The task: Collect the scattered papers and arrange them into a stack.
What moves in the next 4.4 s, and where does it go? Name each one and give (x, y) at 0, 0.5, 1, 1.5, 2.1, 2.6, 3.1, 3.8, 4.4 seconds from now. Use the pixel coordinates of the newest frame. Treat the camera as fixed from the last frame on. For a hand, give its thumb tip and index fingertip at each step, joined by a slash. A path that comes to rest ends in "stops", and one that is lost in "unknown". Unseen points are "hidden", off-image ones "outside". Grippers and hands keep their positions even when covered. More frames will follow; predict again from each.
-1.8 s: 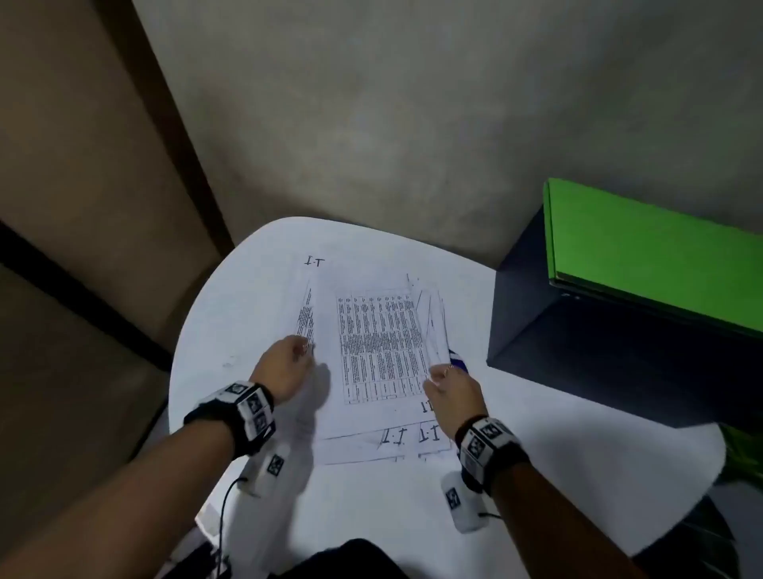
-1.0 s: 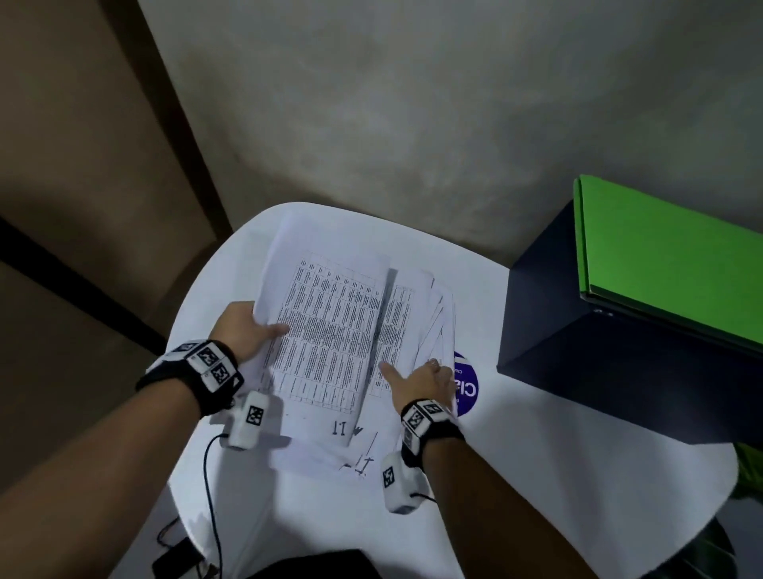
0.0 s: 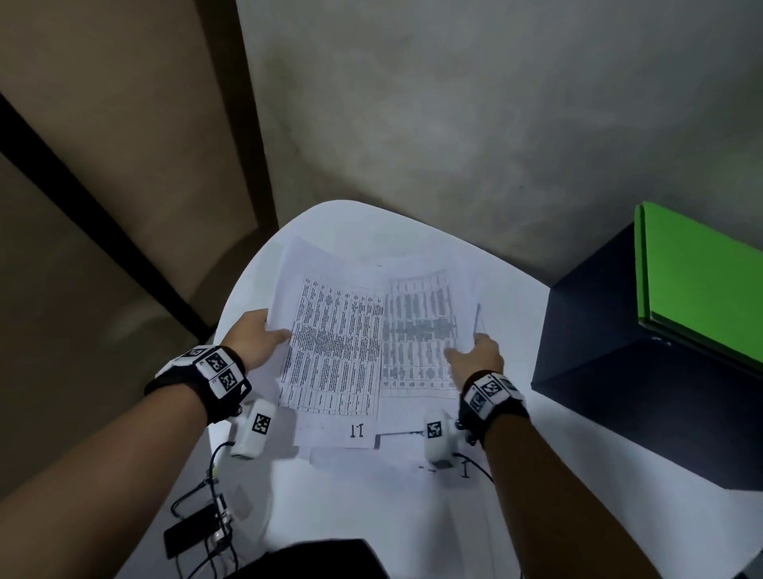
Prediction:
stack of printed white papers: (376, 349) (475, 282) (434, 294) (396, 362) (428, 313) (429, 264) (399, 348) (338, 332) (334, 344)
left hand: (290, 328)/(283, 328) (287, 321)/(273, 310) (314, 344)/(312, 331) (334, 353)/(313, 328) (318, 345)/(304, 323) (325, 351)/(329, 336) (326, 310)/(335, 351) (301, 324)/(298, 305) (297, 340)/(292, 318)
right hand: (449, 348)/(471, 341) (552, 275)/(567, 264) (499, 296)/(506, 287) (446, 362)/(463, 346) (566, 270)/(582, 251) (513, 230)/(523, 209) (458, 355)/(471, 335) (417, 382)/(472, 372) (423, 377)/(466, 365)

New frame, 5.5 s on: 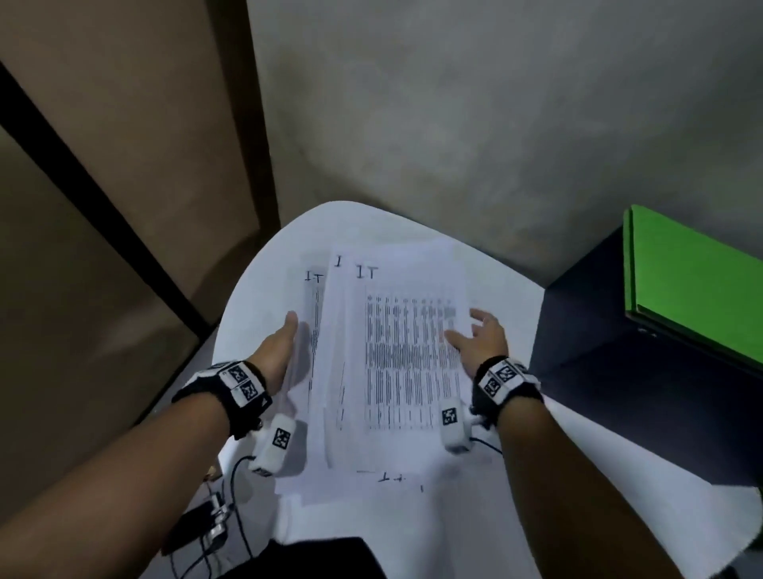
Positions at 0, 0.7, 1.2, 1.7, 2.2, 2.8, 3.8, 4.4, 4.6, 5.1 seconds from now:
stack of printed white papers: (387, 358) (394, 220) (360, 252) (333, 244) (320, 250) (393, 336) (347, 360) (354, 368) (365, 367) (365, 370)
left hand: (302, 313)/(305, 331) (319, 258)/(316, 229) (313, 273)/(308, 274) (301, 264)/(294, 256) (292, 270)/(281, 270) (304, 318)/(291, 348) (302, 348)/(278, 336) (307, 353)/(282, 333) (312, 356)/(291, 345) (311, 322)/(292, 332)
right hand: (445, 332)/(468, 314) (449, 279)/(454, 270) (389, 372)/(447, 349) (430, 366)/(466, 357) (422, 371)/(449, 368) (449, 322)/(473, 315) (439, 364)/(468, 351) (556, 277)/(578, 254) (559, 283)/(576, 263) (435, 369)/(450, 350)

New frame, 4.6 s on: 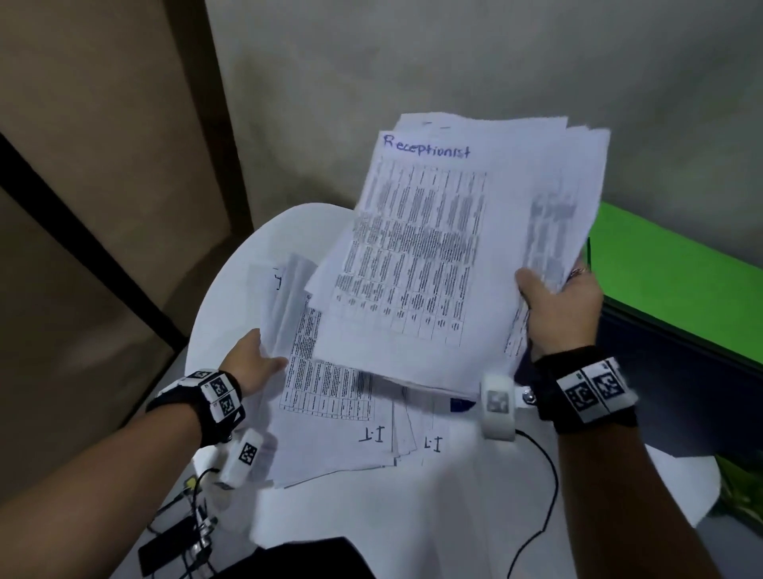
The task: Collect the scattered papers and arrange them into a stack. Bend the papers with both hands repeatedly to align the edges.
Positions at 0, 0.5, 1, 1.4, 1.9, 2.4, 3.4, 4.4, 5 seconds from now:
stack of printed white papers: (340, 364) (342, 368) (342, 339) (387, 223) (370, 284) (375, 289) (309, 267) (347, 373) (326, 379)
left hand: (288, 357)/(267, 348) (284, 323)/(267, 335) (302, 334)/(277, 316) (304, 273)/(297, 235) (331, 289)/(320, 267) (337, 282)/(329, 259) (268, 268)/(264, 259) (259, 317)/(258, 347) (287, 365)/(263, 359)
right hand: (520, 272)/(535, 252) (412, 364)/(426, 344) (392, 356)/(426, 335) (432, 281)/(448, 274) (418, 286)/(428, 276) (423, 286)/(434, 282) (409, 380)/(448, 356) (392, 356)/(413, 340) (423, 356)/(450, 348)

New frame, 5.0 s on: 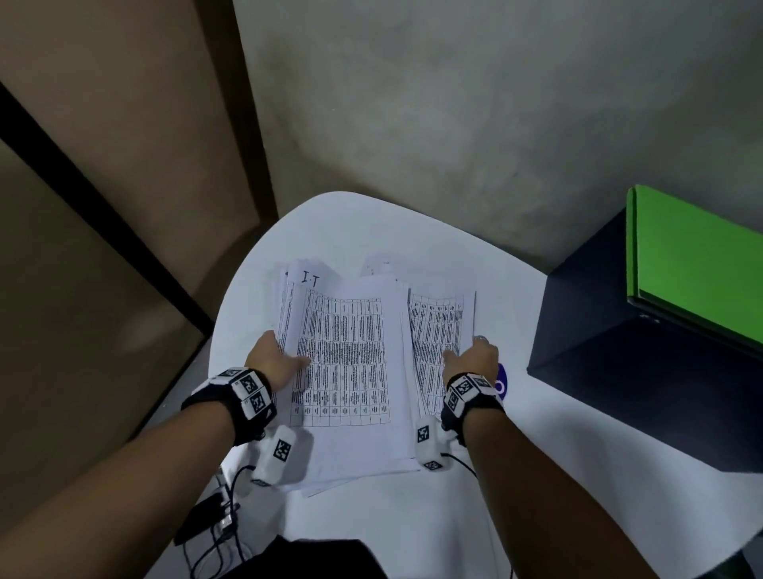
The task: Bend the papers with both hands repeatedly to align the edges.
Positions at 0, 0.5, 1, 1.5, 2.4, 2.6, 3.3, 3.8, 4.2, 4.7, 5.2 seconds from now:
stack of printed white papers: (346, 372) (345, 371) (365, 358) (352, 375) (374, 351) (364, 363) (445, 254) (430, 322) (429, 320) (432, 316) (439, 321)
left hand: (308, 356)/(284, 350) (304, 359)/(277, 348) (288, 314)/(283, 337) (306, 349)/(280, 338) (300, 311)/(299, 343) (331, 344)/(308, 345) (366, 278)/(349, 254) (375, 315)/(369, 280) (385, 300)/(365, 260) (387, 295)/(383, 268) (386, 288)/(365, 254)
right hand: (446, 352)/(475, 344) (501, 316)/(514, 309) (429, 335)/(447, 330) (437, 352)/(466, 350) (443, 332)/(459, 322) (412, 369)/(430, 348) (496, 299)/(504, 300) (485, 328)/(501, 323) (544, 272)/(541, 266) (515, 295)/(575, 267) (482, 323)/(510, 314)

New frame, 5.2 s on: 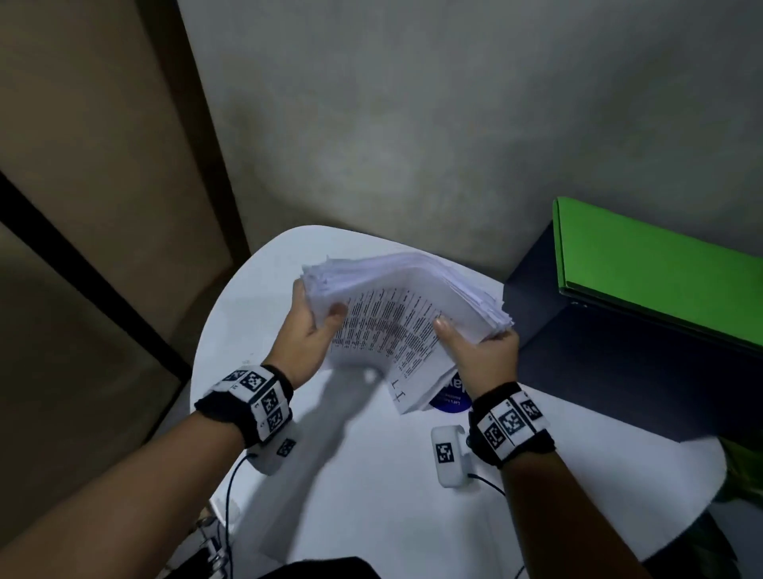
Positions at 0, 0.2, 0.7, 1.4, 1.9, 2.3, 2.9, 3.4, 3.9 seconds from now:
left hand: (349, 296)/(330, 272) (341, 255)/(308, 228) (338, 231)/(314, 219) (365, 291)/(336, 259) (361, 300)/(338, 266) (358, 281)/(348, 271) (322, 253)/(320, 247) (368, 282)/(334, 243) (364, 297)/(334, 265)
right hand: (438, 321)/(459, 310) (436, 318)/(454, 308) (432, 322)/(454, 301) (457, 304)/(468, 291) (479, 262)/(492, 250) (446, 295)/(459, 294) (436, 317)/(453, 303) (436, 312)/(449, 304) (443, 291)/(473, 269)

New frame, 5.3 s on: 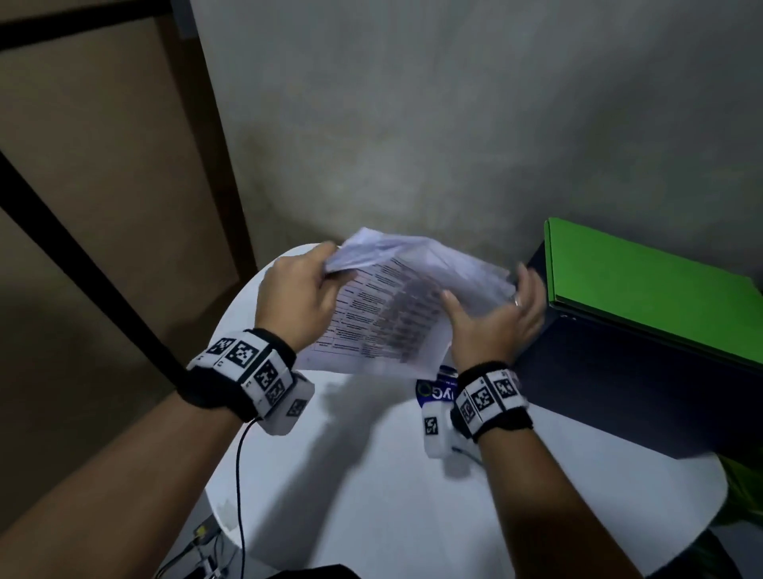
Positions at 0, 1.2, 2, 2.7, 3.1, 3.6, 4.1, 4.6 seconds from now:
stack of printed white papers: (393, 304) (403, 338) (405, 337) (401, 327) (404, 321) (408, 336) stops
left hand: (352, 267)/(340, 267) (363, 294)/(354, 281) (332, 271)/(335, 265) (339, 257)/(342, 258) (366, 263)/(341, 234) (381, 315)/(356, 271) (356, 268)/(346, 252) (370, 301)/(347, 262)
right hand: (441, 294)/(511, 269) (462, 321)/(467, 306) (482, 300)/(487, 290) (481, 291)/(475, 287) (454, 303)/(498, 282) (454, 323)/(492, 289) (499, 292)/(502, 283) (468, 308)/(509, 286)

